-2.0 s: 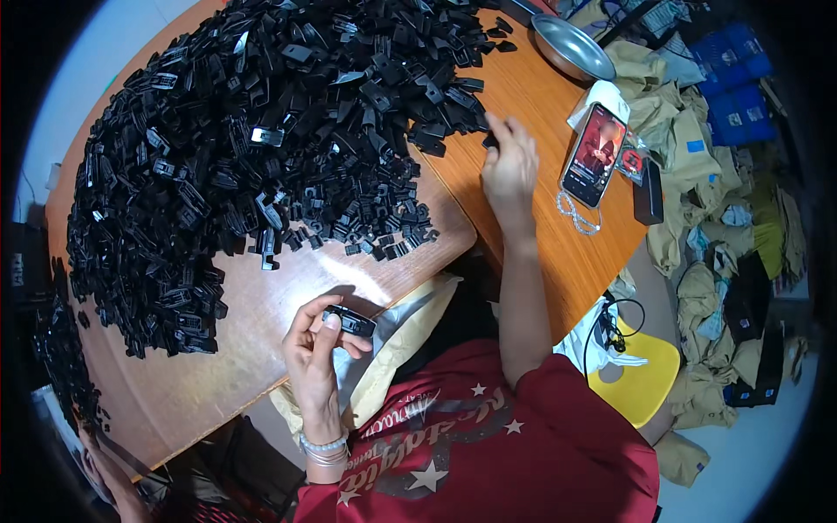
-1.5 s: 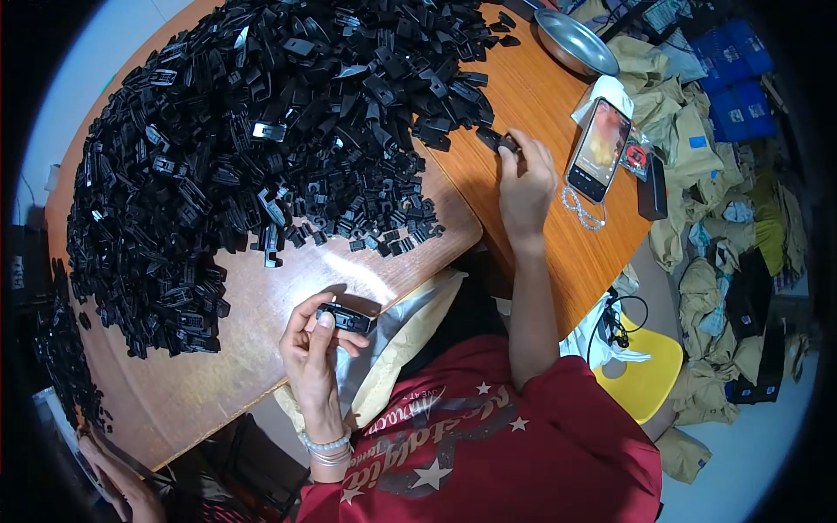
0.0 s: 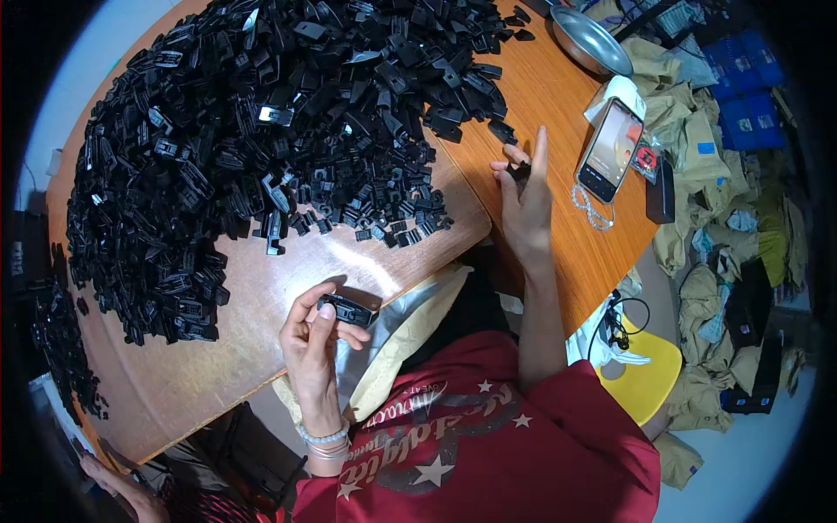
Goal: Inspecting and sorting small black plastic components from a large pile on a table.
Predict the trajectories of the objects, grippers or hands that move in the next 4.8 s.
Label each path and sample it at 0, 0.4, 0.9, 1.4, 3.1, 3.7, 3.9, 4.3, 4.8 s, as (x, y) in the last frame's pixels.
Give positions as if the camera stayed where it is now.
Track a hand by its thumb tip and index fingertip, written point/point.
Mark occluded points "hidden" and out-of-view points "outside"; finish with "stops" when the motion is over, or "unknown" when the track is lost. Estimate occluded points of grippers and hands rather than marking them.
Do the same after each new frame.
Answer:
black plastic buckle base: (345, 310) (346, 311) (343, 308) (361, 294) (368, 333) hidden hidden hidden hidden
black plastic buckle cover: (519, 171) (518, 171) (493, 172) (379, 291) (364, 341) hidden hidden hidden hidden
black plastic buckle base: (273, 233) (273, 233) (273, 233) (273, 233) (273, 233) (282, 272) (310, 299) (318, 315) (357, 329)
left hand: (325, 305)/(332, 287) (326, 307)/(331, 286) (327, 308)/(329, 282) (344, 295)/(351, 284) (289, 289)/(286, 280) (284, 280)/(275, 266) (290, 305)/(293, 293) (314, 323)/(304, 305) (354, 333)/(345, 288)
right hand: (507, 167)/(544, 130) (506, 171)/(532, 139) (481, 183)/(495, 145) (409, 302)/(400, 270) (397, 339)/(379, 327) (371, 247)/(370, 240) (362, 269)/(355, 253) (346, 284)/(332, 271) (372, 305)/(370, 298)

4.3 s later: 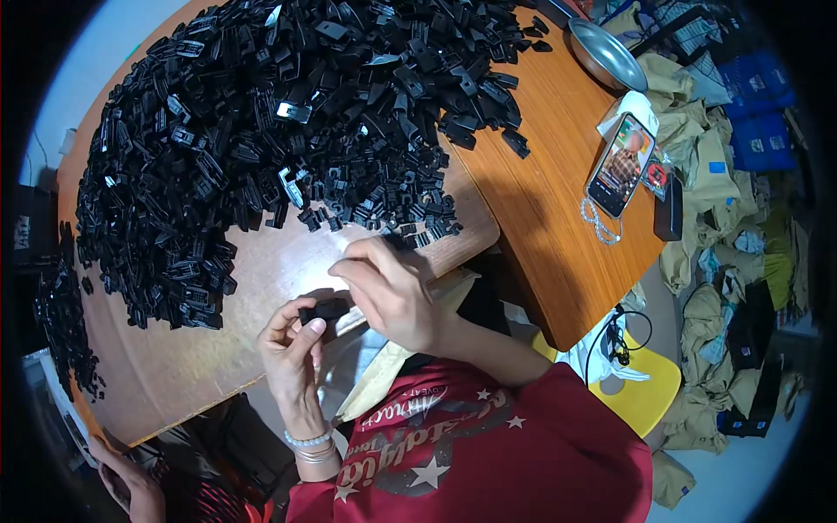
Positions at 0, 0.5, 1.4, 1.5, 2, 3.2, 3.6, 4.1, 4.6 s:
black plastic buckle base: (323, 311) (361, 328) (365, 335) (366, 332) (367, 321) (345, 314) (352, 322) (361, 342) hidden
black plastic buckle cover: (515, 143) (515, 143) (515, 143) (515, 143) (521, 144) (388, 297) (383, 312) (384, 335) hidden
left hand: (319, 319)/(310, 301) (357, 331)/(351, 286) (365, 338)/(362, 291) (364, 333)/(362, 289) (353, 321)/(352, 288) (331, 314)/(339, 297) (352, 327)/(351, 299) (350, 345)/(374, 316) (274, 243)/(264, 232)
right hand: (352, 283)/(339, 269) (377, 305)/(375, 298) (374, 322)/(371, 314) (373, 326)/(369, 317) (519, 149)/(524, 145) (394, 319)/(383, 285) (399, 319)/(381, 291) (398, 329)/(372, 315) (368, 318)/(357, 308)

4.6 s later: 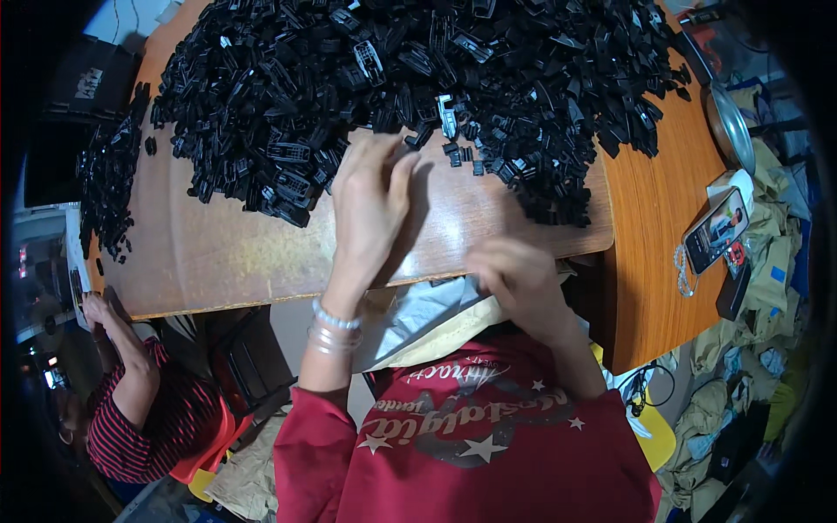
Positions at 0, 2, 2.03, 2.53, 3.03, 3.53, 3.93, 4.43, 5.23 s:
black plastic buckle base: hidden (427, 245) (428, 245) (439, 256) (446, 263) (468, 247) (464, 246) (467, 282) (449, 283)
black plastic buckle cover: hidden hidden hidden hidden (620, 149) (597, 170) (507, 246) (501, 285) (473, 281)
left hand: (408, 160)/(400, 146) (438, 253)/(429, 250) (439, 253)/(430, 251) (429, 244)/(429, 249) (441, 252)/(451, 235) (453, 246)/(461, 224) (455, 240)/(460, 227) (445, 289)/(468, 256) (428, 279)/(469, 269)
right hand: (474, 271)/(468, 257) (446, 250)/(448, 239) (448, 252)/(449, 239) (457, 258)/(453, 247) (610, 151)/(621, 143) (589, 188)/(598, 168) (514, 266)/(516, 234) (522, 286)/(519, 264) (489, 288)/(474, 261)

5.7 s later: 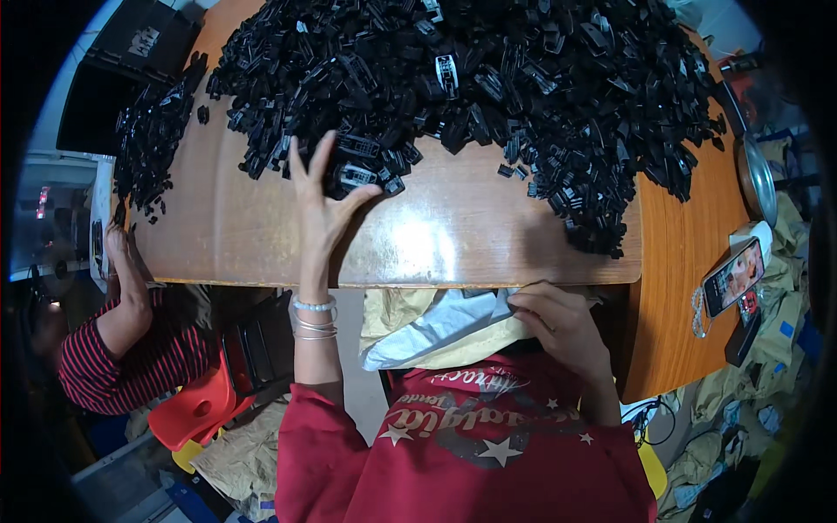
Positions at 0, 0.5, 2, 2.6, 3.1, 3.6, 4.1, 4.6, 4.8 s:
black plastic buckle base: hidden hidden (517, 237) (532, 275) (534, 278) (520, 295) (516, 319) (531, 307) (537, 302)
left hand: (382, 191)/(332, 132) (472, 215)/(446, 153) (518, 252)/(509, 208) (526, 275)/(535, 243) (529, 278)/(536, 244) (520, 297)/(531, 272) (513, 326)/(525, 300) (584, 318)/(600, 294) (575, 317)/(590, 293)
right hand: (521, 317)/(517, 299) (475, 280)/(472, 269) (656, 190)/(657, 188) (550, 273)/(556, 265) (555, 279)/(554, 266) (699, 145)/(696, 136) (658, 92)/(662, 89) (660, 127)/(660, 121) (669, 144)/(675, 127)

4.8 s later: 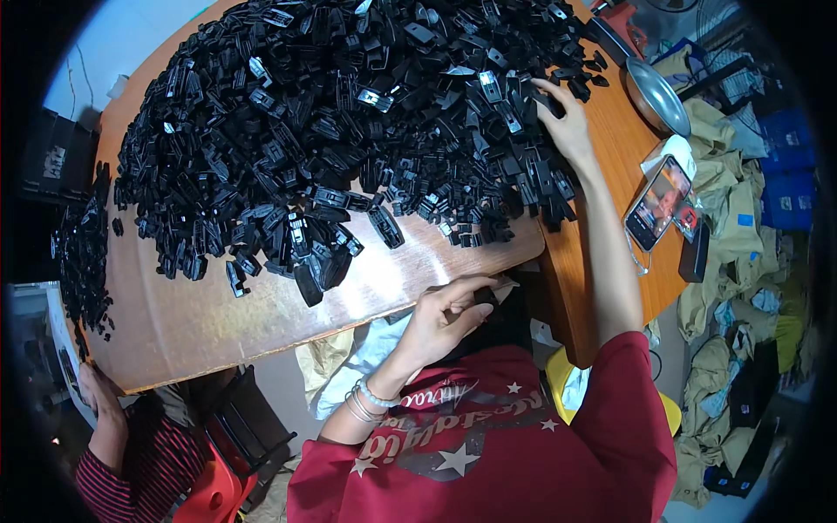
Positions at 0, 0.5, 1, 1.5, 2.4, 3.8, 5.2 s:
black plastic buckle base: (437, 313) (445, 296) (413, 289) (406, 293) (412, 317) hidden hidden
black plastic buckle cover: hidden (564, 196) (452, 284) (438, 293) (431, 313) hidden hidden
black plastic buckle base: (386, 226) (386, 226) (386, 226) (386, 226) (386, 226) (402, 297) (410, 302)
left hand: (485, 311)/(493, 281) (439, 301)/(439, 271) (393, 281)/(404, 275) (406, 293)/(407, 280) (381, 296)/(390, 286) (389, 296)/(406, 279) (400, 309)/(404, 281)
right hand: (531, 102)/(534, 82) (544, 186)/(560, 182) (455, 303)/(458, 272) (455, 309)/(450, 280) (444, 326)/(432, 302) (427, 298)/(427, 288) (530, 203)/(533, 194)

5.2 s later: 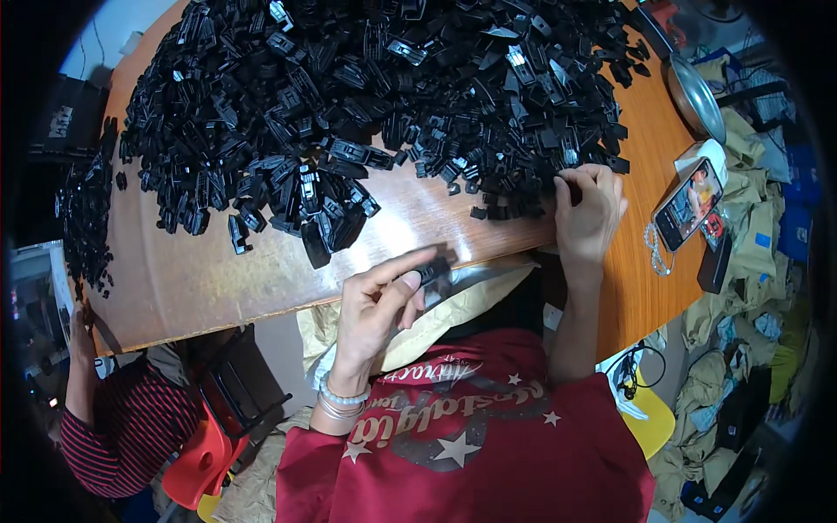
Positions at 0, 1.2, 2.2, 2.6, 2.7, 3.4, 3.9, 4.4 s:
black plastic buckle base: (428, 272) (426, 269) (418, 325) (418, 319) (414, 313) hidden hidden hidden
black plastic buckle cover: (573, 191) (459, 265) (453, 323) (442, 317) (437, 311) hidden hidden hidden
black plastic buckle base: hidden hidden (345, 230) (345, 230) (345, 230) (350, 225) (374, 239) (421, 258)
left hand: (416, 279)/(423, 248) (420, 264)/(431, 247) (402, 352)/(429, 303) (404, 332)/(434, 302) (394, 315)/(427, 302) (359, 236)/(339, 224) (382, 248)/(362, 238) (430, 276)/(424, 243)
right hand: (565, 182)/(569, 173) (469, 286)/(464, 247) (466, 322)/(450, 300) (457, 319)/(440, 293) (451, 321)/(435, 292) (490, 238)/(490, 229) (484, 211)/(487, 201) (449, 257)/(447, 247)

